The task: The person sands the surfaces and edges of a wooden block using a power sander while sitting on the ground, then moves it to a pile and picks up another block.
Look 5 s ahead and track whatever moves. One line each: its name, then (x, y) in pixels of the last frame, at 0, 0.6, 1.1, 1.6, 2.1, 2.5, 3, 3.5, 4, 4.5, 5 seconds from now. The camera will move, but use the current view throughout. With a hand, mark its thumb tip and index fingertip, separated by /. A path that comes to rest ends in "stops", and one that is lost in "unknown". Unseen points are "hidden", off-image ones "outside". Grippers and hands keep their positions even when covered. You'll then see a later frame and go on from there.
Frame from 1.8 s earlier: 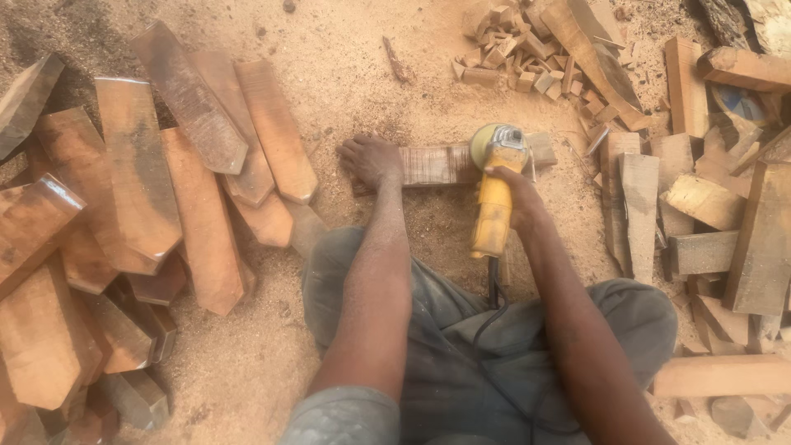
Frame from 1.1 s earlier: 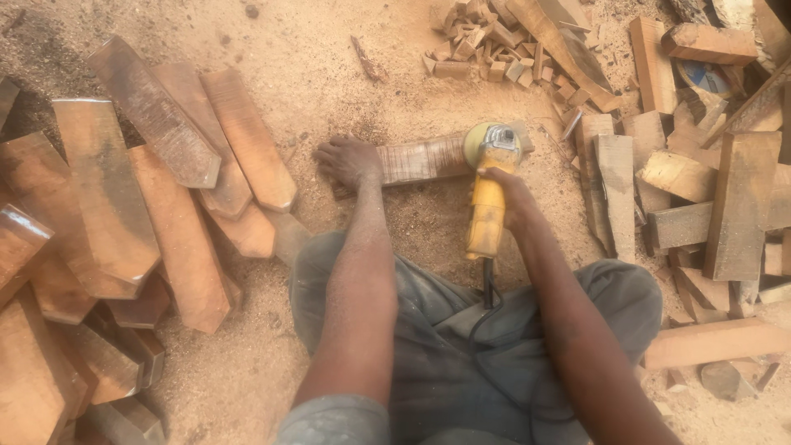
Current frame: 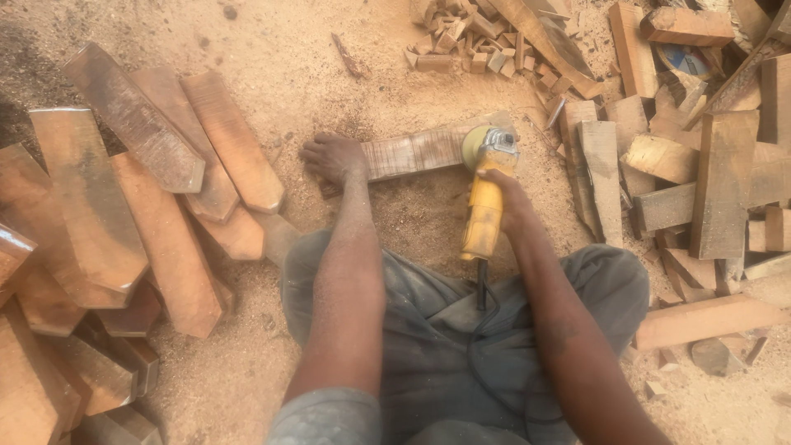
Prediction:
yellow power sander: (488, 190) (443, 181) (494, 183) (573, 175) (578, 169) hidden hidden hidden hidden (523, 131) (551, 167)
pointed brown wooden block: (414, 155) (405, 156) (408, 151) (432, 157) (313, 126) outside outside outside outside hidden hidden
pointed orange wooden block: (167, 245) (167, 245) (167, 245) (167, 245) (167, 245) (167, 245) (167, 245) (108, 190) (229, 211) (207, 73) (431, 132)
left hand: (336, 136)/(320, 147) (334, 141)/(318, 147) (332, 139)/(318, 144) (445, 190)/(434, 149) (318, 151)/(305, 135) outside outside (109, 253)/(76, 285) (206, 265)/(236, 265) (243, 253)/(183, 232) (379, 166)/(386, 149)
right hand: (479, 175)/(479, 177) (431, 166)/(432, 166) (491, 162)/(489, 167) (572, 159)/(569, 156) (582, 162)/(569, 154) (421, 171)/(415, 170) (368, 226)/(366, 227) (457, 154)/(447, 157) (464, 126)/(449, 127) (538, 117)/(514, 118) (557, 147)/(544, 145)

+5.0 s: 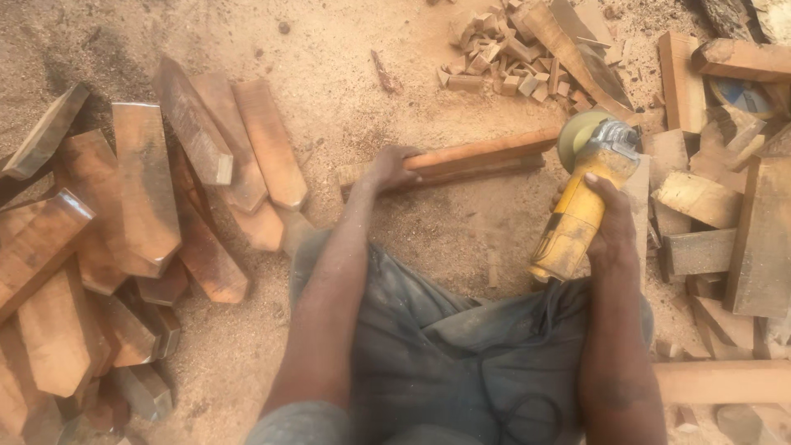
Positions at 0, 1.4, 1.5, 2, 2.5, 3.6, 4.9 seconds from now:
yellow power sander: (583, 198) (466, 199) (478, 193) (537, 180) (586, 173) (465, 164) (468, 166)
pointed orange wooden block: (476, 153) (472, 159) (468, 156) (471, 152) (470, 146) (441, 153) (434, 155)
left hand: (415, 181)/(424, 165) (397, 186)/(409, 164) (395, 183)/(407, 162) (395, 180)/(403, 157) (407, 172)/(413, 163) (382, 180)/(382, 151) (376, 178)/(381, 146)
right hand: (590, 178)/(579, 175) (450, 177)/(456, 181) (464, 173)/(471, 177) (532, 156)/(533, 160) (594, 150)/(587, 151) (451, 144)/(454, 150) (455, 146)/(458, 150)

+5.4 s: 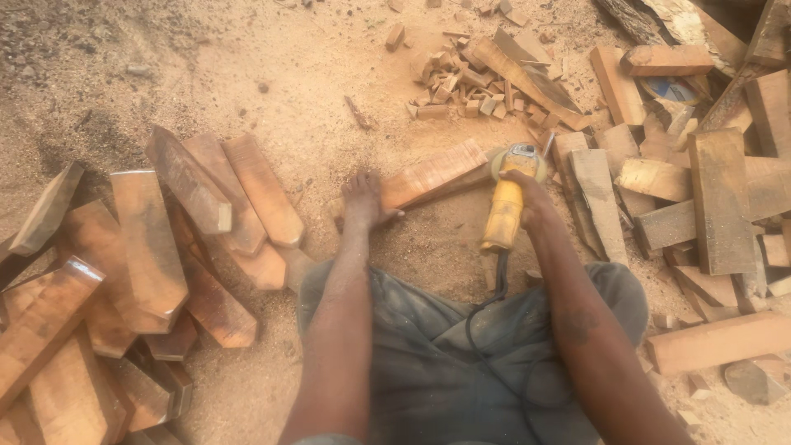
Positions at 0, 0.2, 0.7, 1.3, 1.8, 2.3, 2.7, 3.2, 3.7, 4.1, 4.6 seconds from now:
yellow power sander: (509, 195) (526, 188) (544, 191) (529, 194) (481, 213) (456, 213) (466, 221) (495, 211) (466, 211) (522, 197) (589, 180)
pointed orange wooden block: (420, 179) (418, 187) (425, 201) (418, 192) (413, 196) (413, 195) (412, 193) (413, 191) (409, 193) (416, 191) (428, 168)
left hand: (402, 219)/(372, 178) (410, 214)/(393, 183) (419, 207)/(429, 176) (421, 214)/(405, 186) (348, 182)/(341, 195) (347, 185)/(346, 198) (348, 184)/(344, 196) (346, 182)/(342, 196) (343, 183)/(338, 195) (420, 202)/(403, 171) (434, 194)/(432, 151)
right hand: (500, 174)/(505, 178) (518, 168)/(520, 165) (548, 168)/(542, 165) (527, 168)/(526, 165) (468, 197)/(472, 198) (440, 199)/(442, 201) (451, 209)/(457, 209) (487, 194)/(489, 199) (452, 194)/(453, 198) (520, 173)/(519, 173) (596, 158)/(587, 152)

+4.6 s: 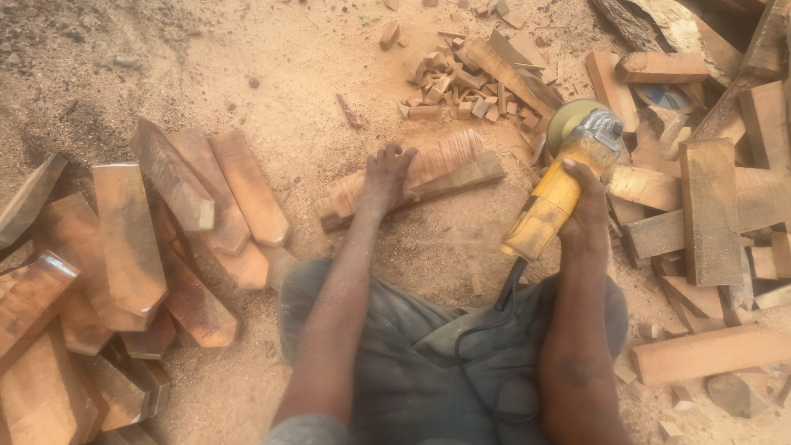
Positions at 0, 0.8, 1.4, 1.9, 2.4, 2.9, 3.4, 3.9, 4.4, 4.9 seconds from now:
yellow power sander: (561, 182) (513, 195) (415, 220) (375, 230) (437, 208) (503, 188) (536, 171) (497, 195) (432, 217) (455, 216)
pointed orange wooden block: (408, 171) (405, 186) (410, 192) (407, 185) (404, 189) (405, 183) (426, 167) (420, 187) (416, 192) (414, 194)
left hand: (413, 197)/(411, 154) (349, 215)/(354, 194) (355, 216)/(353, 202) (351, 213)/(351, 204) (352, 211)/(350, 201) (352, 211)/(350, 199) (391, 180)/(387, 177) (396, 219)/(372, 172) (383, 233)/(369, 195) (381, 229)/(371, 198)
right hand: (567, 160)/(560, 155) (510, 169)/(504, 170) (396, 199)/(403, 202) (353, 217)/(368, 215) (419, 188)/(427, 193) (494, 164)/(493, 170) (538, 150)/(530, 148) (488, 175)/(490, 177) (417, 201)/(421, 206) (439, 201)/(443, 203)

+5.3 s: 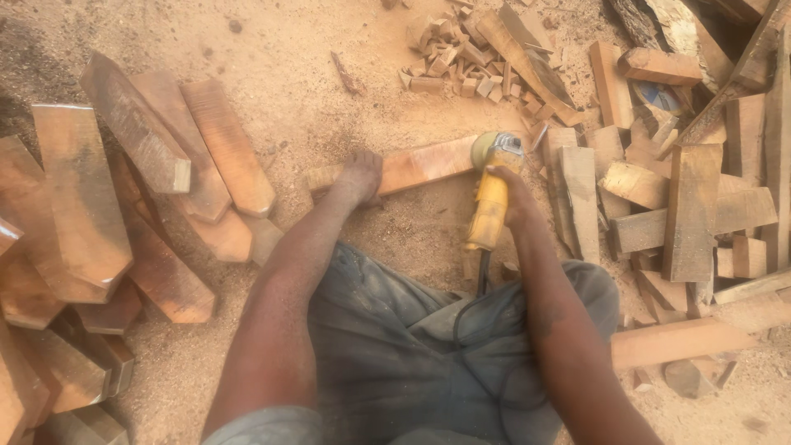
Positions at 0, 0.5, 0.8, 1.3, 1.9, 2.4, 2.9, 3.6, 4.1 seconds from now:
yellow power sander: (493, 189) (485, 193) (479, 193) (500, 178) (559, 132) (559, 137) (510, 150) (433, 175) (485, 159)
pointed orange wooden block: (426, 164) (425, 163) (423, 163) (428, 157) (408, 152) (428, 148) (414, 146) stops
left hand: (381, 204)/(372, 163) (383, 203)/(374, 162) (387, 201)/(376, 161) (393, 200)/(376, 151) (402, 175)/(405, 143) (421, 163)/(432, 138) (403, 182)/(376, 119) (354, 188)/(360, 132) (359, 187)/(358, 138)
right hand: (488, 167)/(483, 172) (478, 175)/(476, 177) (469, 175)/(470, 176) (500, 152)/(496, 155) (561, 112)/(563, 101) (562, 114)/(561, 106) (509, 130)/(503, 129) (420, 162)/(419, 165) (477, 136)/(478, 141)

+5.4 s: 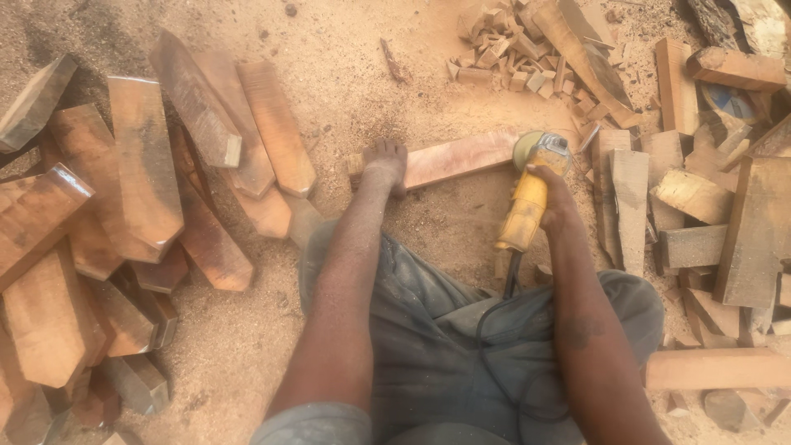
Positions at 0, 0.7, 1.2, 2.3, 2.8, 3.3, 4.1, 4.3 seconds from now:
yellow power sander: (531, 190) (522, 175) (609, 189) hidden hidden (564, 238) (581, 201) (543, 191)
pointed orange wooden block: (451, 159) (447, 159) (458, 143) outside outside outside hidden hidden
wide pointed orange wooden block: (42, 307) (42, 307) (42, 307) (42, 307) outside (90, 313) (477, 142) (458, 151)
long white-tipped wooden block: (35, 220) (35, 220) (35, 220) (35, 220) (35, 220) outside (60, 307) (60, 307)
left hand: (396, 199)/(397, 146) (395, 188)/(396, 142) (408, 178)/(410, 168) outside/(4, 425) (33, 316)/outside (119, 354)/(120, 329) (419, 171)/(430, 155) (406, 184)/(419, 161)
right hand: (525, 166)/(524, 170) (514, 152)/(512, 158) (608, 175)/(601, 169) unknown

